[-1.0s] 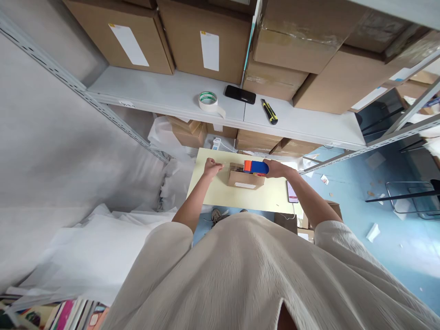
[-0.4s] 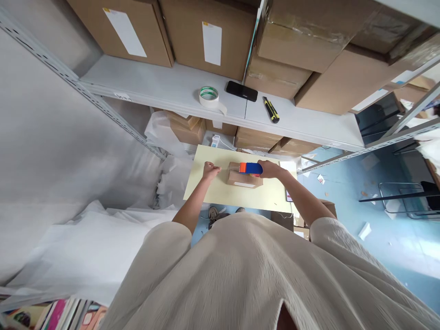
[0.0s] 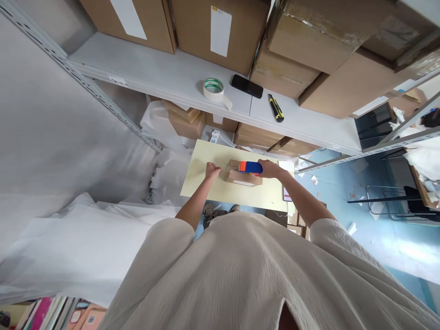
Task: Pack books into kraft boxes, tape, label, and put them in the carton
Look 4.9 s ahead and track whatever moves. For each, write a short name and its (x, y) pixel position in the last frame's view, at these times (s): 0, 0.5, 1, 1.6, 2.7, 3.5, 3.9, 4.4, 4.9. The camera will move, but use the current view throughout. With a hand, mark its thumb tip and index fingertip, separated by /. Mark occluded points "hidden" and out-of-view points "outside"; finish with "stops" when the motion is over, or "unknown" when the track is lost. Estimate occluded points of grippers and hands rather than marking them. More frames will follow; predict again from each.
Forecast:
blue and orange tape dispenser: (250, 167) (251, 168) (251, 167) (251, 169) (274, 179) (267, 177) (266, 181) (274, 177) (274, 182)
left hand: (223, 168)/(215, 165) (225, 172)/(221, 169) (233, 172)/(236, 159) (234, 177)/(236, 161) (232, 176)/(235, 164) stops
right hand: (258, 176)/(258, 168) (260, 177)/(258, 168) (259, 177)/(258, 168) (262, 178)/(260, 170) (282, 187)/(279, 179) (274, 182)/(270, 174) (271, 186)/(268, 179) (277, 179)/(277, 182) (272, 188)/(273, 188)

